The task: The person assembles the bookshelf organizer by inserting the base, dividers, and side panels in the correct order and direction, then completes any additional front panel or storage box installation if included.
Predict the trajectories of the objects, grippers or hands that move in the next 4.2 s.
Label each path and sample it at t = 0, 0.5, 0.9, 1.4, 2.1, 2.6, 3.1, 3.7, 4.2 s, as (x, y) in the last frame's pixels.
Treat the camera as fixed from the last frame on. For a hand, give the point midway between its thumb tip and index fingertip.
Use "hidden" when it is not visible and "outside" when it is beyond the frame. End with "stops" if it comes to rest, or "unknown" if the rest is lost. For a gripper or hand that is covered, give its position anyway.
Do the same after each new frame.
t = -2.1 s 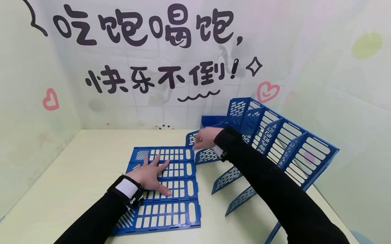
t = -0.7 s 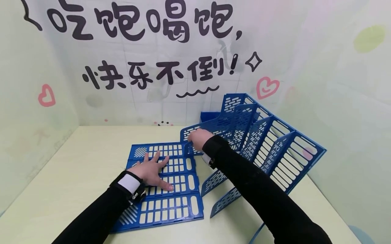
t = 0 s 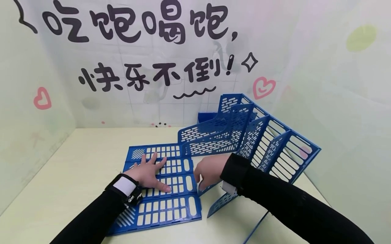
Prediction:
blue organizer base with dividers: (255, 152) (253, 152) (252, 152) (249, 152) (249, 153) (248, 153) (247, 156) (247, 157) hidden
right hand: (193, 184) (188, 165) (184, 162) (173, 166) (189, 180) (184, 181) (199, 224) (197, 210) unknown

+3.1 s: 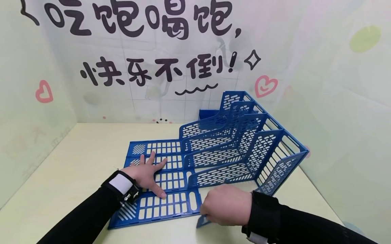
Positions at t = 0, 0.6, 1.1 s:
right hand: (199, 219) (198, 206) unknown

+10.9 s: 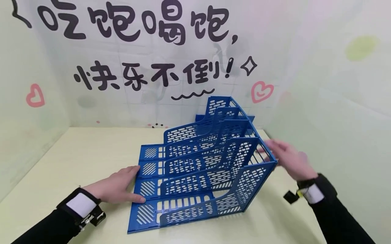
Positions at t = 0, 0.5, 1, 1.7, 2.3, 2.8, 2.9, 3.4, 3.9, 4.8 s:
blue slotted back panel: (173, 180) (172, 182) (154, 153) (174, 109) (183, 110) (183, 111) (184, 111) (185, 111) (185, 112) (186, 116)
blue organizer base with dividers: (222, 165) (221, 166) (216, 166) (200, 173) (185, 177) stops
left hand: (138, 183) (137, 176) (114, 148) (131, 132) (130, 118) (123, 77) (126, 75) (131, 73) (135, 80) (140, 83)
right hand: (253, 147) (241, 130) (256, 151) (201, 229) (194, 216) (239, 81) (234, 78) (223, 78) (222, 80) (224, 85)

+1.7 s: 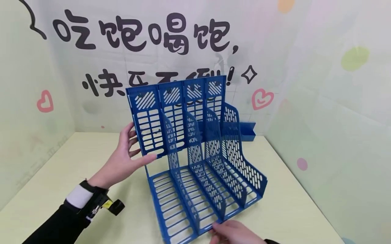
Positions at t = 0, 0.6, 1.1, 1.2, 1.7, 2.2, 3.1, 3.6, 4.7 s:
blue slotted back panel: (178, 114) (187, 116) (187, 116) (188, 116) (189, 116) (189, 117) (190, 121) (190, 128) (191, 137)
blue organizer base with dividers: (203, 176) (189, 180) stops
left hand: (138, 136) (136, 123) (132, 84) (135, 82) (139, 80) (142, 87) (147, 89) (148, 98) (148, 112)
right hand: (205, 232) (199, 217) (240, 88) (235, 85) (225, 85) (224, 87) (226, 92) (224, 101) unknown

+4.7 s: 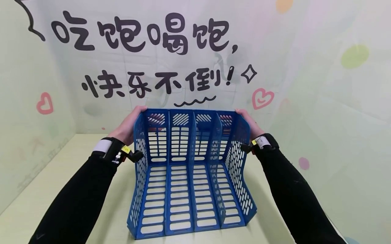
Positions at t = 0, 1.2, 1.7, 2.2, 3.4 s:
blue slotted back panel: (191, 137) (191, 137) (177, 140) (153, 150) (133, 155)
blue organizer base with dividers: (192, 183) (192, 183) (193, 180) (177, 177) (169, 172)
left hand: (148, 112) (137, 133) (132, 146) (137, 151) (132, 148)

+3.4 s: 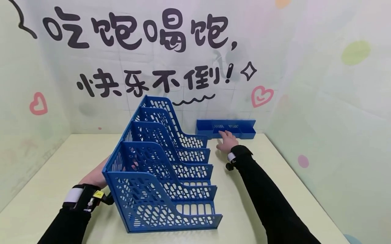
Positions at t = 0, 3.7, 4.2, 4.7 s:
blue front storage box: (225, 129) (224, 170) stops
right hand: (213, 139) (211, 155) (210, 152) (208, 145)

